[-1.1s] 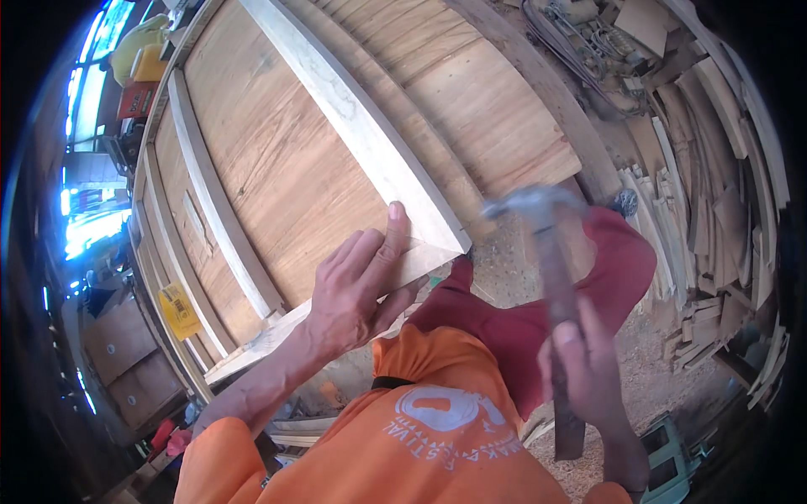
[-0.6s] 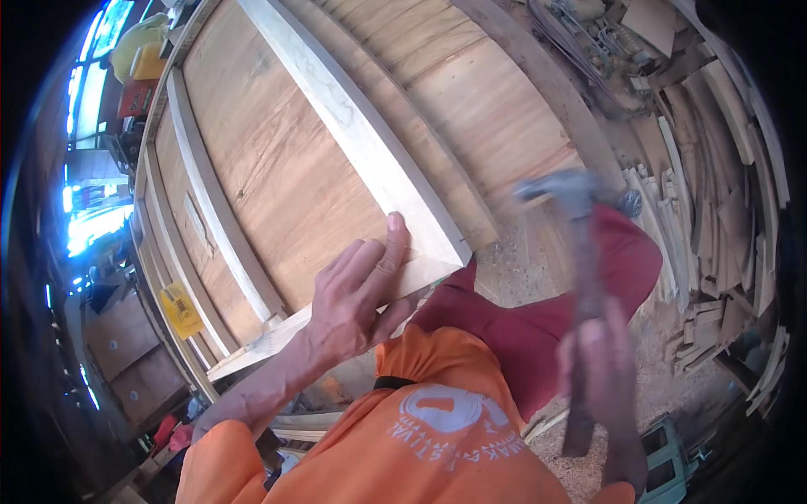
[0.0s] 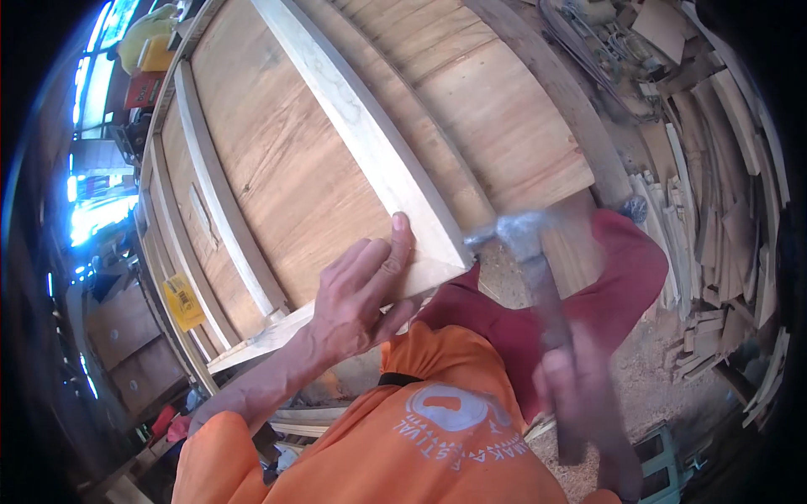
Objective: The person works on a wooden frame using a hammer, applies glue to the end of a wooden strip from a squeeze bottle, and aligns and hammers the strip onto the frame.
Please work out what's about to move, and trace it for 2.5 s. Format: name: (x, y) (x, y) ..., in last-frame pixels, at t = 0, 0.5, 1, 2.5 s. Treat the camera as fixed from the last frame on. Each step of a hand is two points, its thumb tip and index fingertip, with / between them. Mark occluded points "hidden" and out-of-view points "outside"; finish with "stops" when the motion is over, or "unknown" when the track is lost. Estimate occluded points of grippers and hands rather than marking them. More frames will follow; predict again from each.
claw hammer with dark wooden handle: (547, 306) (586, 293) (564, 293) (534, 282)
left hand: (416, 292)/(405, 212) (415, 289)/(406, 207) (417, 288)/(381, 196) (432, 280)/(384, 184)
right hand: (565, 343)/(555, 318) (594, 336)/(571, 318) (573, 335)/(554, 312) (547, 345)/(564, 296)

